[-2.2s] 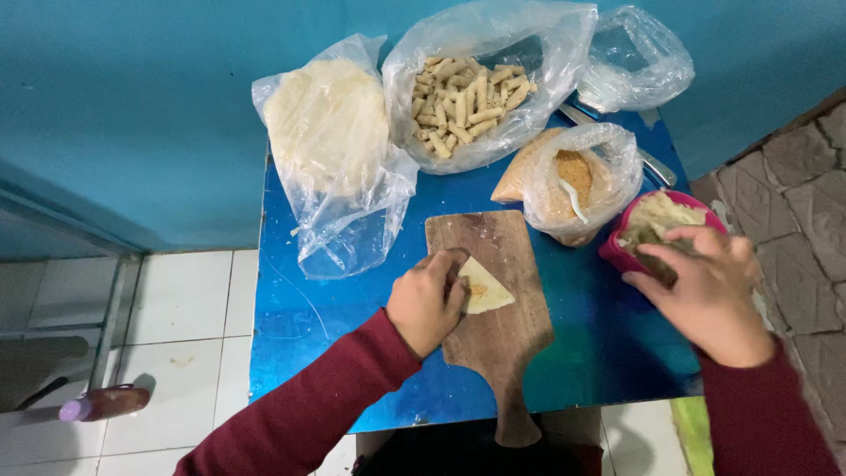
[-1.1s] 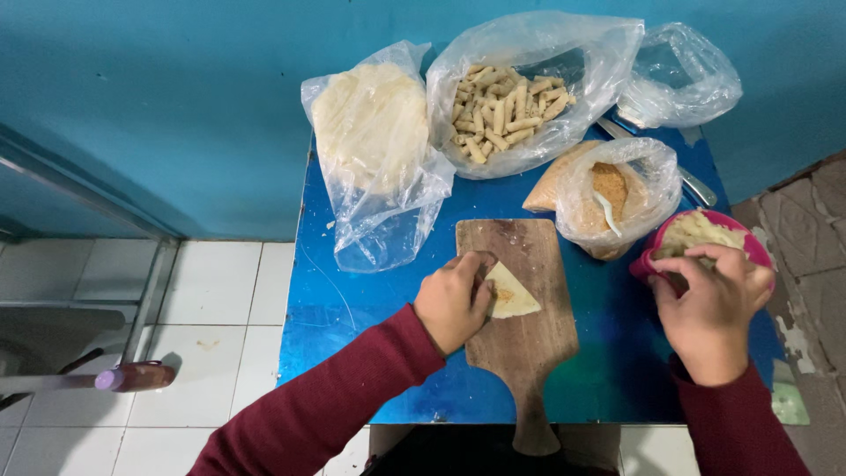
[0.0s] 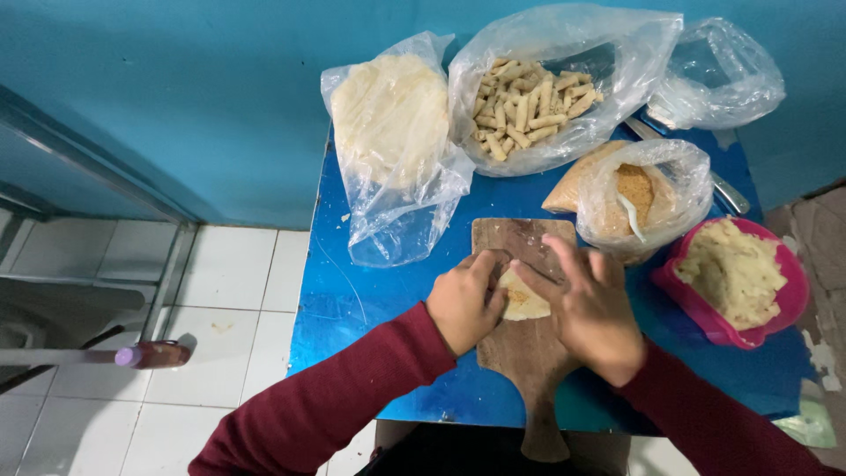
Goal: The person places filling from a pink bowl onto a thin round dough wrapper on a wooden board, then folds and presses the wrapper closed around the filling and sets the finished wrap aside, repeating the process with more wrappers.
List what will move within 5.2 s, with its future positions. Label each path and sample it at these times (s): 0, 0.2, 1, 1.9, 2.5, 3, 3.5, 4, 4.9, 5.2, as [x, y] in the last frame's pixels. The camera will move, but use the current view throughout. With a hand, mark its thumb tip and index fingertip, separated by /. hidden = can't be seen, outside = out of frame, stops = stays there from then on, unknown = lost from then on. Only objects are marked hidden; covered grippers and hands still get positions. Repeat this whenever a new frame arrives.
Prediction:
left hand: [503, 291]/[503, 261] [502, 292]/[506, 258] [502, 294]/[505, 261] [508, 295]/[506, 255] [505, 304]/[512, 271] [501, 313]/[512, 295] [514, 296]/[505, 293] [502, 290]/[510, 284] [504, 304]/[511, 293] [505, 303]/[506, 294]
right hand: [559, 298]/[516, 266] [559, 300]/[518, 263] [582, 322]/[540, 286] [537, 310]/[546, 284] [533, 312]/[540, 286] [530, 323]/[526, 295] [528, 307]/[533, 297] [537, 292]/[521, 283] [533, 297]/[525, 295] [532, 299]/[522, 295]

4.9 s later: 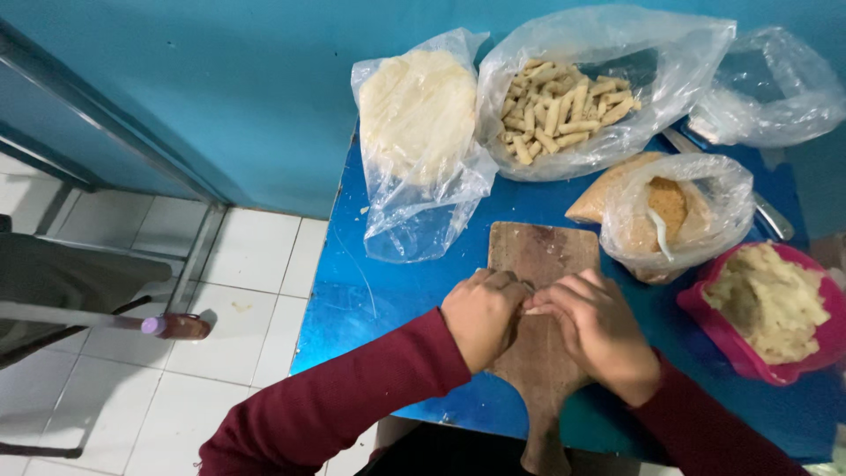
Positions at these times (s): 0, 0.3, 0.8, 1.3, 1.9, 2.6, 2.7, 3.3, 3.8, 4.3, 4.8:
small triangular dough wrapper with filling: [530, 307] [527, 302] [528, 296] [521, 287] [536, 277] hidden hidden hidden hidden hidden hidden
left hand: [517, 311]/[525, 301] [518, 310]/[520, 301] [515, 303]/[519, 289] [514, 292]/[518, 280] [529, 283]/[528, 270] [538, 229]/[536, 214] [490, 243]/[483, 238] [422, 155]/[432, 120] [408, 141]/[421, 118] [399, 123]/[393, 118] [411, 84]/[408, 73]
right hand: [547, 307]/[539, 304] [546, 309]/[537, 304] [538, 310]/[534, 296] [548, 314]/[528, 286] [552, 271]/[552, 253] [541, 296]/[547, 276] [536, 305]/[540, 284] [528, 308]/[531, 293] [519, 324]/[519, 306] [517, 326]/[516, 308] [521, 332]/[521, 316]

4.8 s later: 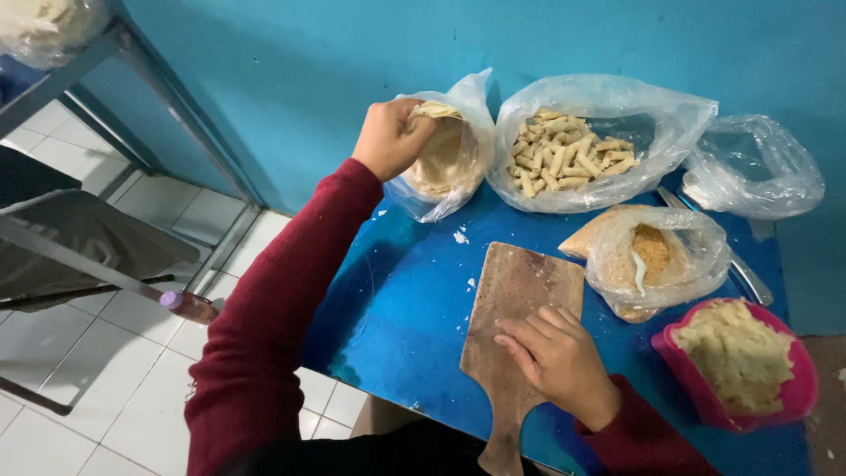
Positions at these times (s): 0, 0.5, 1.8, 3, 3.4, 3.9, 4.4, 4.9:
clear plastic bag of round wrappers: [446, 152] [452, 102] [452, 102] [444, 147] stops
stack of round dough wrappers: [439, 139] [438, 166] [554, 283] [603, 277] [594, 301] [586, 273] [494, 281] [495, 280]
left hand: [439, 110]/[439, 103] [406, 141]/[419, 144] [454, 263]/[460, 223] [432, 185]/[457, 129] [500, 264]/[505, 229] [506, 303]/[516, 315] [456, 229]/[527, 245] [455, 225]/[524, 243]
right hand: [500, 342]/[502, 327] [515, 328]/[512, 308] [566, 328]/[550, 299] [625, 284]/[619, 257] [618, 292]/[600, 245] [630, 238]/[610, 230] [461, 344]/[483, 268] [493, 314]/[494, 292]

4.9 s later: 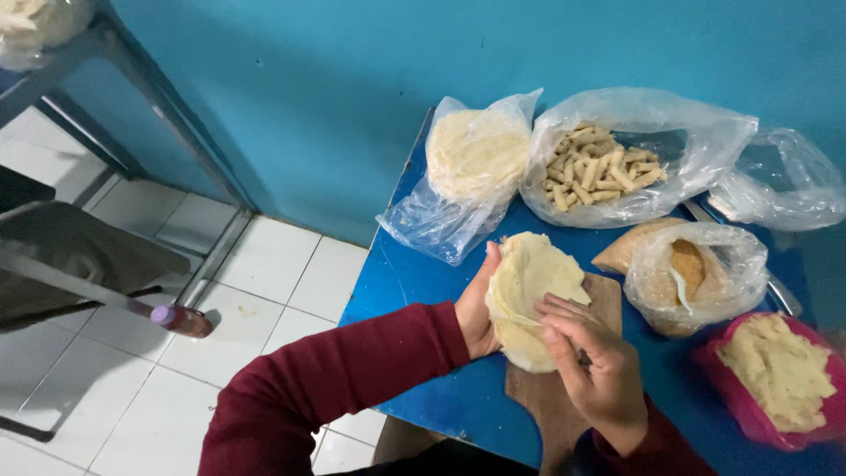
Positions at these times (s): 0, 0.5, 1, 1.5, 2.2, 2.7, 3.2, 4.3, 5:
stack of round dough wrappers: [534, 299] [565, 307] [589, 295] [585, 289] [597, 279] [594, 288] [624, 278] [546, 299] [551, 307]
crumpled round dough wrapper: hidden [543, 293] [535, 272] [463, 220] [474, 234] [469, 248] stops
left hand: [488, 241]/[558, 258] [533, 298]/[565, 296] [501, 268]/[535, 248] [486, 257]/[470, 200] [463, 265]/[460, 248] [516, 252]/[557, 249] [516, 267]/[543, 261] [549, 330]/[565, 296] [541, 306]/[557, 282]
right hand: [539, 336]/[538, 313] [564, 332]/[566, 293] [625, 296]/[595, 258] [636, 292]/[607, 255] [635, 285]/[620, 249] [635, 287]/[607, 258] [642, 296]/[630, 267] [569, 315]/[566, 318] [585, 296]/[579, 283]

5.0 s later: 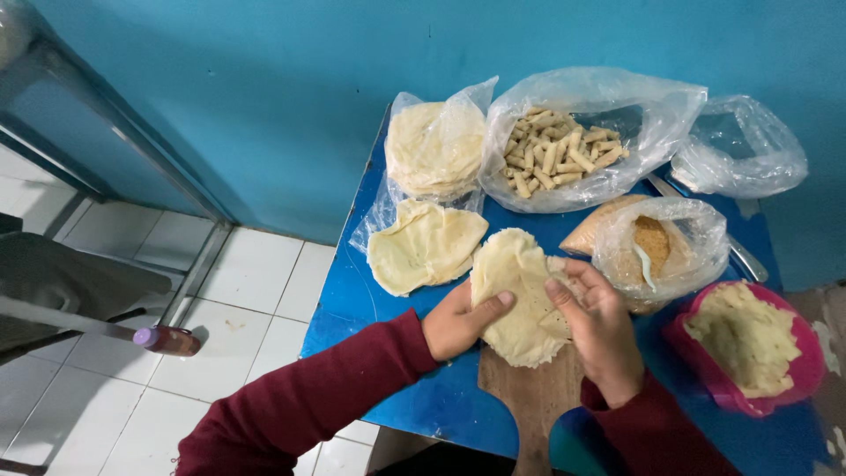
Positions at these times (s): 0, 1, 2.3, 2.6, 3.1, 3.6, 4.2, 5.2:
stack of round dough wrappers: [520, 296] [480, 265] [433, 251] stops
thin round dough wrapper: hidden [543, 282] [532, 343] [541, 336] [537, 331] [529, 334] [527, 359] [527, 359]
thin round dough wrapper: hidden hidden hidden hidden hidden hidden [434, 224] [487, 257]
left hand: [508, 296]/[525, 270] [458, 245]/[478, 232] [509, 313]/[506, 292] [505, 317]/[502, 289] [483, 291]/[481, 278] [466, 278]/[462, 272] [402, 194]/[411, 191] [475, 258]/[482, 244]
right hand: [553, 282]/[548, 269] [574, 262]/[562, 246] [543, 321]/[535, 281] [558, 325]/[548, 265] [548, 303]/[549, 285] [521, 313]/[522, 280] [520, 288]/[520, 265] [542, 226]/[472, 230]

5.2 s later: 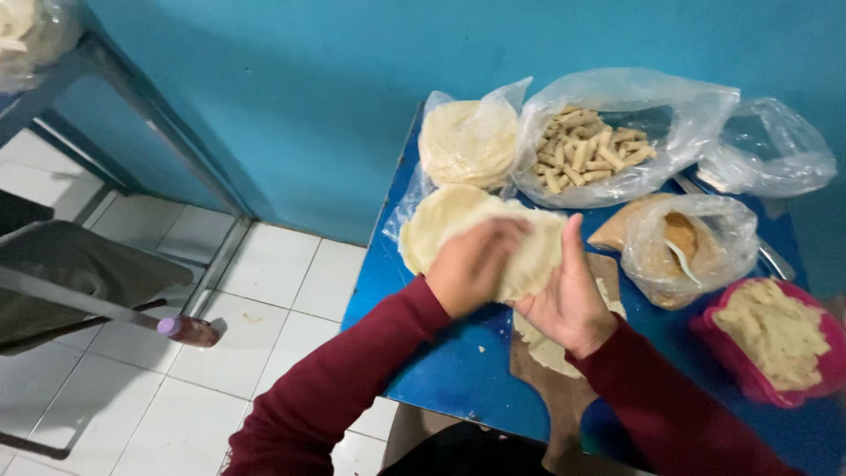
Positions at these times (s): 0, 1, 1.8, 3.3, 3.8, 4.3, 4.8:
thin round dough wrapper: [520, 249] [543, 266] [554, 311] [557, 327] [564, 320] stops
left hand: [509, 249]/[516, 236] [497, 268]/[547, 269] [539, 333]/[559, 324] [516, 287]/[521, 268] [533, 278]/[518, 267] [529, 294]/[529, 267] [562, 361]/[576, 301]
right hand: [575, 220]/[505, 223] [554, 318]/[569, 293] [570, 303]/[578, 286] [569, 301]/[575, 295] [574, 299]/[585, 273] [584, 287]/[599, 279] [591, 290]/[603, 266]

